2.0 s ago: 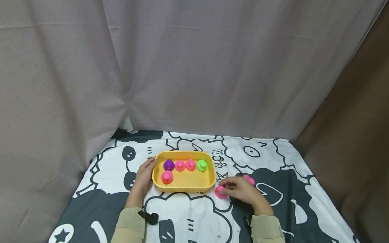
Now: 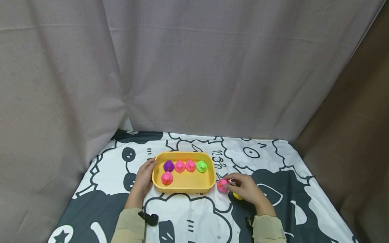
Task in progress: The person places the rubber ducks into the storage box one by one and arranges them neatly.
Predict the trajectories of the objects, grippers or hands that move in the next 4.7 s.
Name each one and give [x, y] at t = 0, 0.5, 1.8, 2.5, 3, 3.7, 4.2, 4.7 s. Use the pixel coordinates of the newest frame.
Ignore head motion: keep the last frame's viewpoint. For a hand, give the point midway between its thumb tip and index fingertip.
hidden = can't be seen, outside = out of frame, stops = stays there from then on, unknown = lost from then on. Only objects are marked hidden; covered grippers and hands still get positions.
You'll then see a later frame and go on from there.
pink rubber duck: [223, 186] [225, 181] [198, 173] [184, 176] [182, 175] [181, 177] [180, 177] [179, 180]
right hand: [229, 182] [231, 178] [205, 171] [190, 173] stops

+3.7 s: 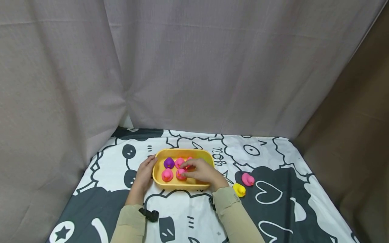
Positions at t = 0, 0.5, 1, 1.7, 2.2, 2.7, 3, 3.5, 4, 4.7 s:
right hand: [187, 172] [187, 171] [188, 171] [186, 175] [185, 176] [193, 165] [208, 165] [249, 167] [254, 175] [255, 176]

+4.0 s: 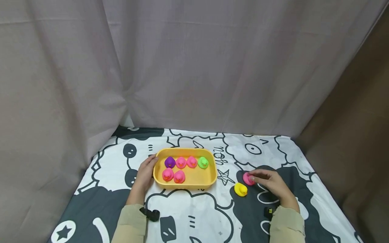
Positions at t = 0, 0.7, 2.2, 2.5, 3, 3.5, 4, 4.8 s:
pink rubber duck: [249, 178] [249, 178] [234, 171] [223, 169] [207, 168] [198, 170] [194, 173] [192, 175]
right hand: [255, 174] [256, 175] [242, 168] [231, 166] [214, 165] [206, 167] [200, 169] [197, 172]

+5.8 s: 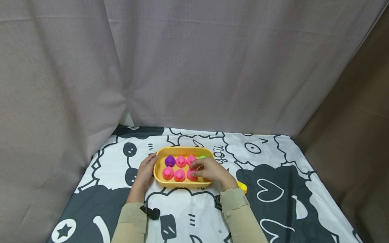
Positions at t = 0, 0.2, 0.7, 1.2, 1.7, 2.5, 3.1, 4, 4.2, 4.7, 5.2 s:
yellow rubber duck: [243, 187] [243, 187] [243, 187] [243, 187] [241, 187] [241, 186] [240, 182] [237, 180] [236, 179] [225, 172] [217, 166]
right hand: [197, 170] [199, 165] [231, 163] [246, 177] [247, 182] [246, 184] [245, 179] [243, 177] [242, 176] [232, 169] [223, 166]

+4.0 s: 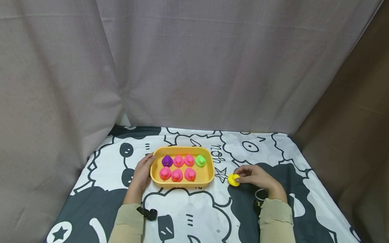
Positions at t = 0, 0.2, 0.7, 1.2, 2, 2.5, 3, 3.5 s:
yellow rubber duck: [234, 180] [232, 178] [221, 172] [214, 166] [202, 170] [202, 171] stops
right hand: [241, 176] [239, 175] [229, 169] [221, 165] [207, 169] [206, 170] [207, 171] [207, 174]

